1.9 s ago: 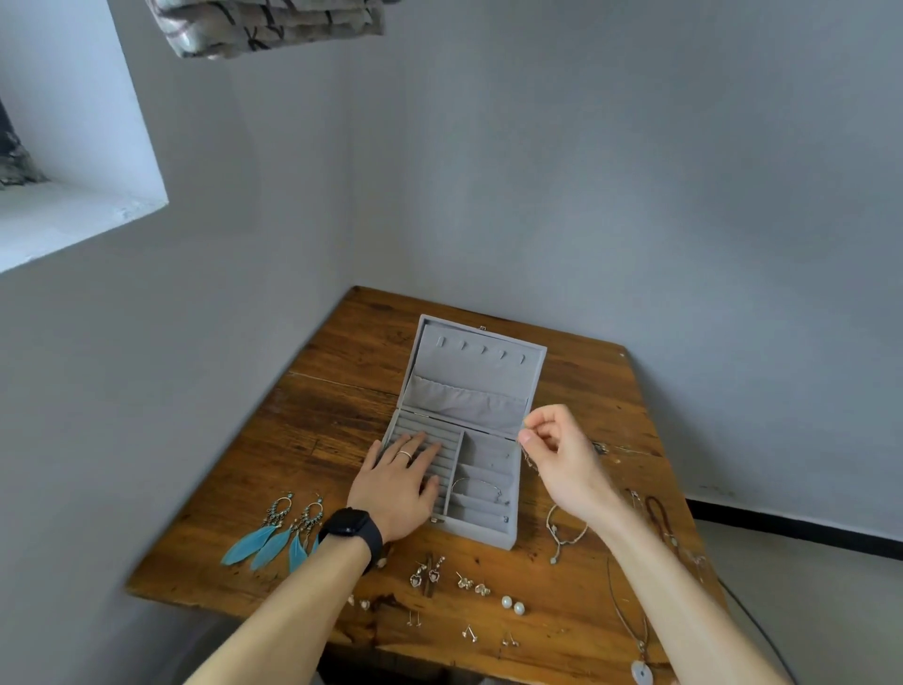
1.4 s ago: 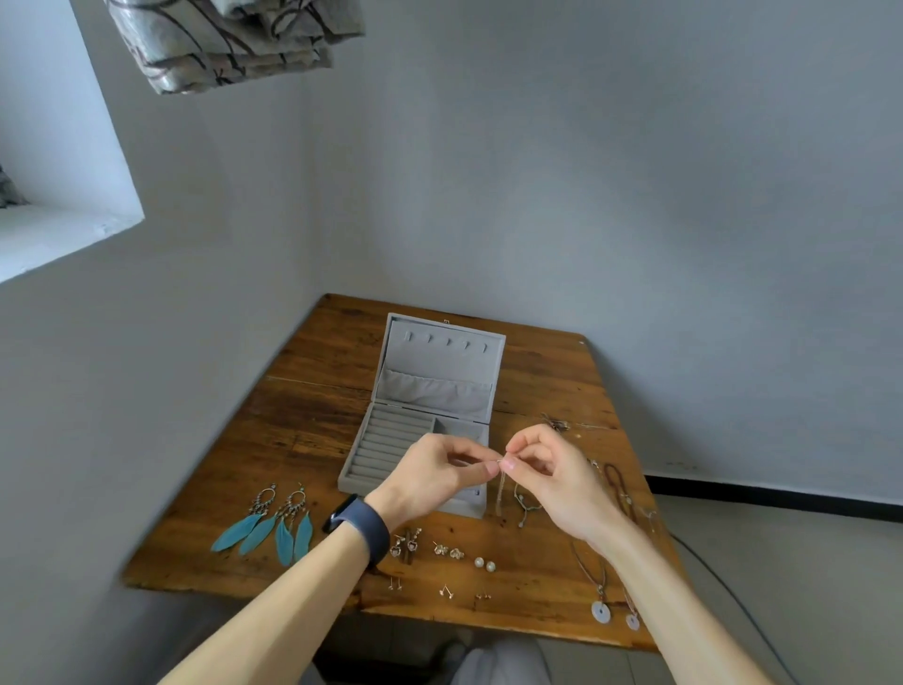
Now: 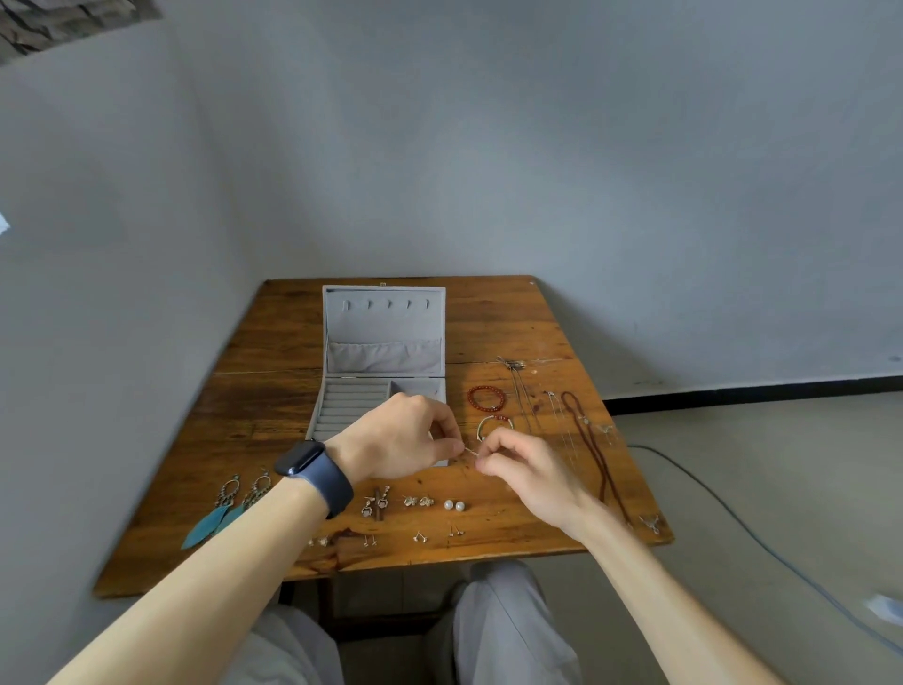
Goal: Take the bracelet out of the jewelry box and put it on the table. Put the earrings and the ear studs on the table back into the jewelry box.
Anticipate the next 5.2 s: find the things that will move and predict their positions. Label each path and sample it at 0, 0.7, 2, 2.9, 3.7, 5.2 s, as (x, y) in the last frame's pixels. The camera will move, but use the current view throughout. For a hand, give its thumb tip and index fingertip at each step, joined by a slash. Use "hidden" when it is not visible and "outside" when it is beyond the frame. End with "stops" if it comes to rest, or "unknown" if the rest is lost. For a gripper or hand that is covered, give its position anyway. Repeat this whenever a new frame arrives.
thin chain bracelet: (471, 452) (511, 474) hidden (496, 474) stops
thin silver loop bracelet with charm: hidden hidden hidden (470, 406) (506, 509) (496, 501)
left hand: (462, 439)/(458, 444) (474, 460)/(466, 465) (361, 418)/(358, 390) (350, 419)/(348, 390) (360, 420)/(358, 394) (237, 498)/(222, 464)
right hand: (476, 461)/(476, 470) (534, 456)/(528, 459) (431, 404)/(433, 405) (478, 401)/(473, 410) (528, 493)/(531, 501) (340, 506)/(332, 490)

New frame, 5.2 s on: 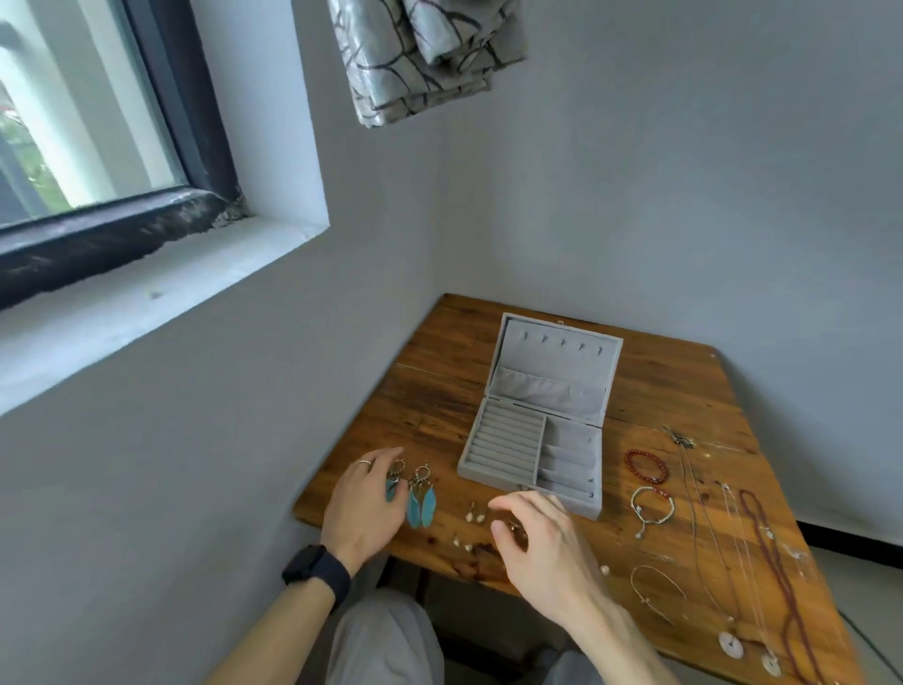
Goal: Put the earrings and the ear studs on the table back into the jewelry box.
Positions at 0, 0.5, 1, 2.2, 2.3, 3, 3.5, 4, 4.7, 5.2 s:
blue feather earring: (420, 500) (420, 500) (415, 476) (544, 453) (550, 456) (559, 471) (562, 487) (547, 453) (526, 364) (516, 372)
blue feather earring: (394, 482) (394, 482) (382, 481) (494, 379) (518, 397) (515, 448) (498, 454) (505, 442) (486, 363) (485, 364)
left hand: (403, 477)/(397, 443) (368, 461)/(363, 434) (372, 452)/(369, 438) (485, 356)/(485, 359) (499, 353)/(500, 358) (543, 402)/(544, 407) (534, 413)/(533, 421) (520, 393)/(519, 394) (504, 344)/(496, 340) (504, 340)/(497, 335)
right hand: (494, 518)/(487, 500) (422, 447)/(426, 438) (418, 439)/(411, 438) (559, 394)/(551, 394) (557, 394)/(550, 394) (550, 411)/(547, 405) (539, 427)/(531, 430) (539, 399)/(532, 405) (517, 328)/(514, 336) (515, 334)/(516, 343)

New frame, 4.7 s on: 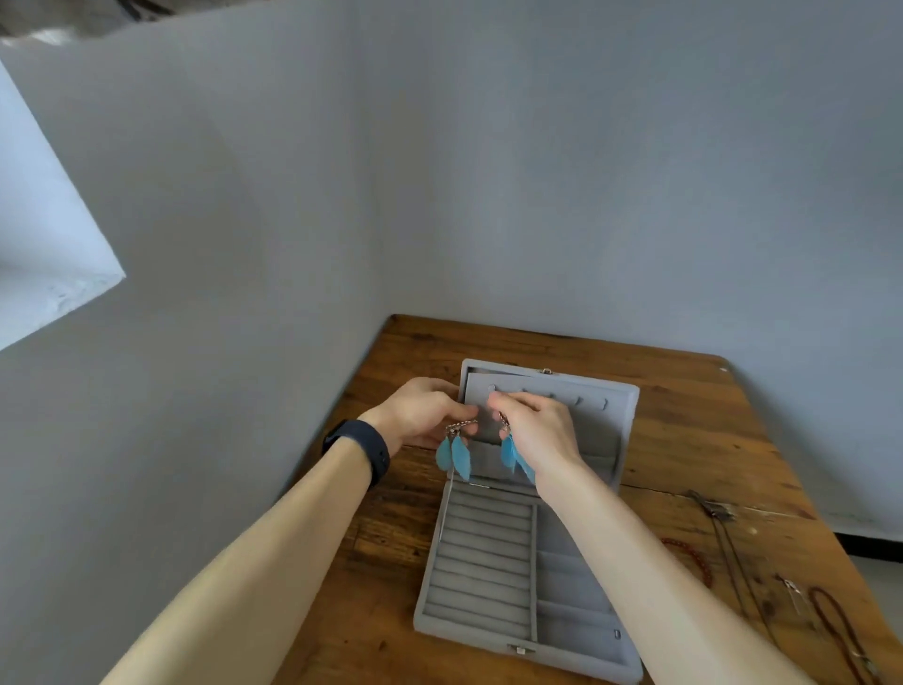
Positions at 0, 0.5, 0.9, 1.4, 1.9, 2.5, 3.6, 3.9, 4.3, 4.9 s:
blue feather earring: (511, 446) (498, 457) (495, 473) (531, 429) (505, 435) (485, 434) hidden hidden (486, 431) (486, 431)
blue feather earring: (453, 448) (453, 453) (457, 451) (451, 456) (452, 455) (449, 462) (557, 619) (566, 590) (539, 481) (516, 443)
left hand: (477, 413)/(465, 399) (476, 410)/(466, 396) (475, 412)/(469, 398) (472, 414)/(468, 399) (473, 413)/(466, 395) (470, 415)/(458, 390) (524, 488)/(516, 476) (520, 465)/(507, 468) (476, 420)/(444, 376) (478, 407)/(454, 365)
right hand: (493, 390)/(490, 401) (492, 397)/(493, 409) (488, 400)/(483, 414) (534, 431)/(530, 423) (518, 454)/(516, 446) (497, 466)/(495, 439) (521, 515)/(502, 522) (520, 506)/(508, 519) (517, 435)/(508, 442) (494, 400)/(487, 413)

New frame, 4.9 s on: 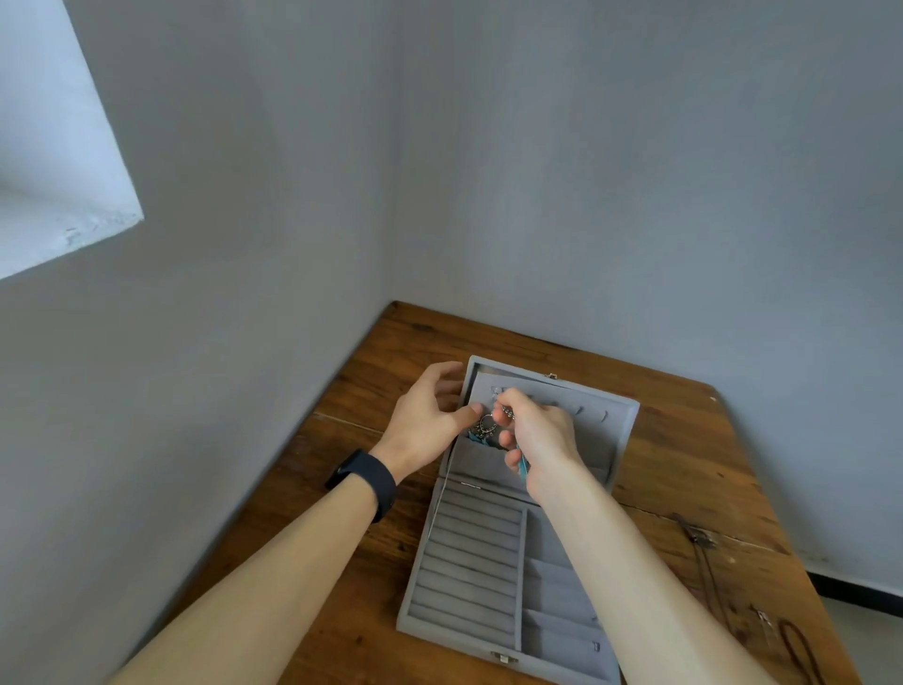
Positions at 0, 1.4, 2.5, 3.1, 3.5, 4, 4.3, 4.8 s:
blue feather earring: (518, 446) (496, 433) stops
pearl drop earring: outside outside outside outside outside (508, 590) (516, 555) (513, 536)
pearl drop earring: outside outside outside outside outside (394, 667) stops
left hand: (482, 405)/(461, 360) (478, 425)/(446, 375) (440, 548)/(447, 491) outside/(419, 653) (393, 682)/(401, 681) (381, 656)/(379, 653) stops
right hand: (499, 400)/(491, 413) (508, 452)/(498, 441) (524, 595)/(505, 561) outside/(450, 674) outside/(436, 683) (516, 586)/(507, 577) (524, 539)/(515, 537) (519, 515)/(506, 516)

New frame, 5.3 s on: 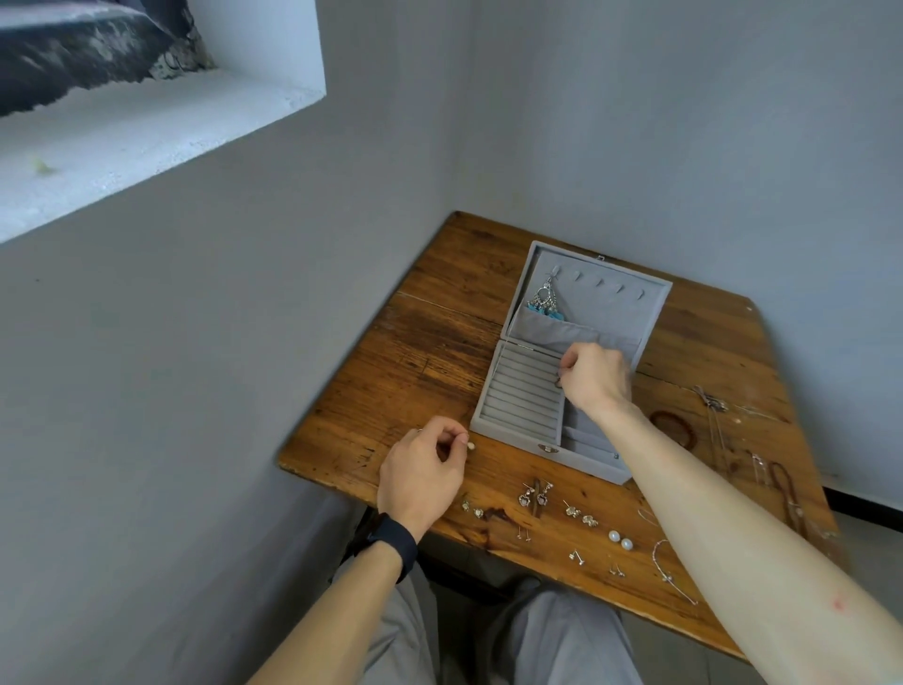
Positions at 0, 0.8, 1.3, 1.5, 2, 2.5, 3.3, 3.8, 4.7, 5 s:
pearl drop earring: (470, 445) (548, 392) (550, 385) (548, 382) (550, 378) stops
silver dangling earring: (543, 496) (543, 496) (543, 496) (543, 496) (543, 496) (543, 496) (543, 496) (543, 493) (528, 395) (519, 378)
silver dangling earring: (525, 497) (525, 497) (525, 497) (525, 497) (525, 497) (525, 497) (525, 497) (498, 459) (452, 394) (450, 398)
left hand: (463, 436)/(464, 435) (553, 378)/(554, 379) (555, 367)/(555, 374) (552, 363)/(552, 371) (547, 360)/(549, 365) (545, 360)/(546, 370) (544, 469)/(545, 458) (535, 465)/(538, 465) (442, 385)/(450, 375) (440, 388)/(449, 378)
right hand: (571, 369)/(565, 361) (596, 419)/(598, 405) (595, 422)/(598, 407) (595, 422)/(596, 408) (597, 422)/(597, 406) (597, 426)/(596, 409) (567, 482)/(564, 465) (554, 482)/(547, 476) (535, 390)/(526, 383) (528, 362)/(521, 358)

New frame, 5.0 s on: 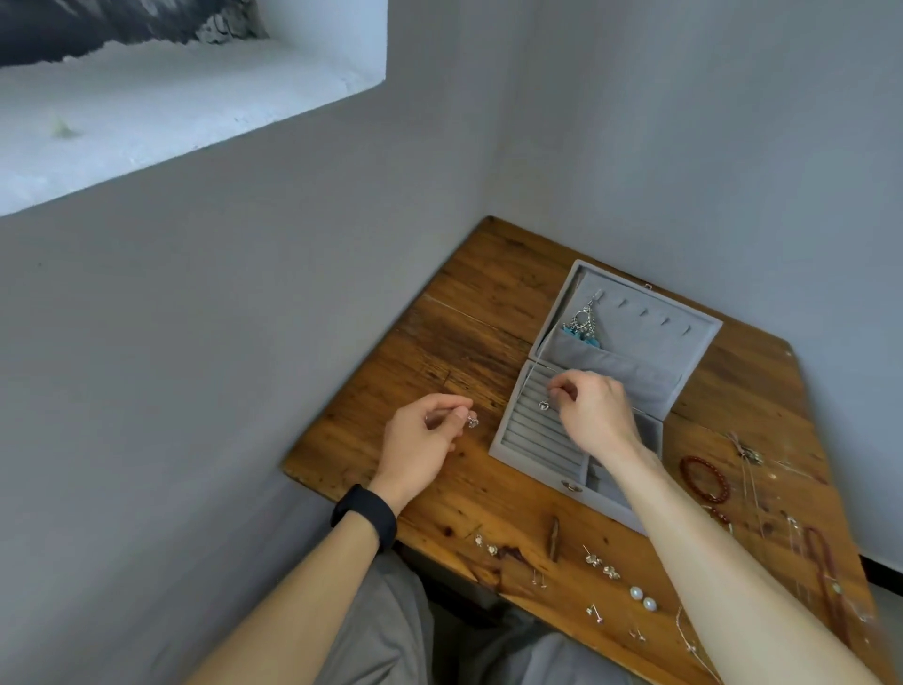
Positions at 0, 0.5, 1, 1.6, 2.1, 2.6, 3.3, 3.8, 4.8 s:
silver dangling earring: (545, 404) (533, 389) stops
silver dangling earring: (471, 419) (473, 423) (475, 424) (497, 431) (540, 437) (549, 407) (540, 402) (539, 387) (538, 387)
left hand: (462, 408)/(472, 399) (465, 410)/(475, 401) (467, 409)/(476, 400) (498, 412)/(505, 407) (543, 418)/(534, 412) (520, 385)/(501, 367) (531, 390)/(522, 368) (538, 387)/(517, 367) (531, 387)/(515, 369)
right hand: (556, 389)/(549, 384) (539, 374)/(532, 375) (541, 373)/(533, 370) (519, 424)/(512, 415) (548, 424)/(542, 423) (560, 403)/(550, 398) (551, 391)/(542, 386) (551, 377)/(542, 373) (549, 373)/(540, 367)

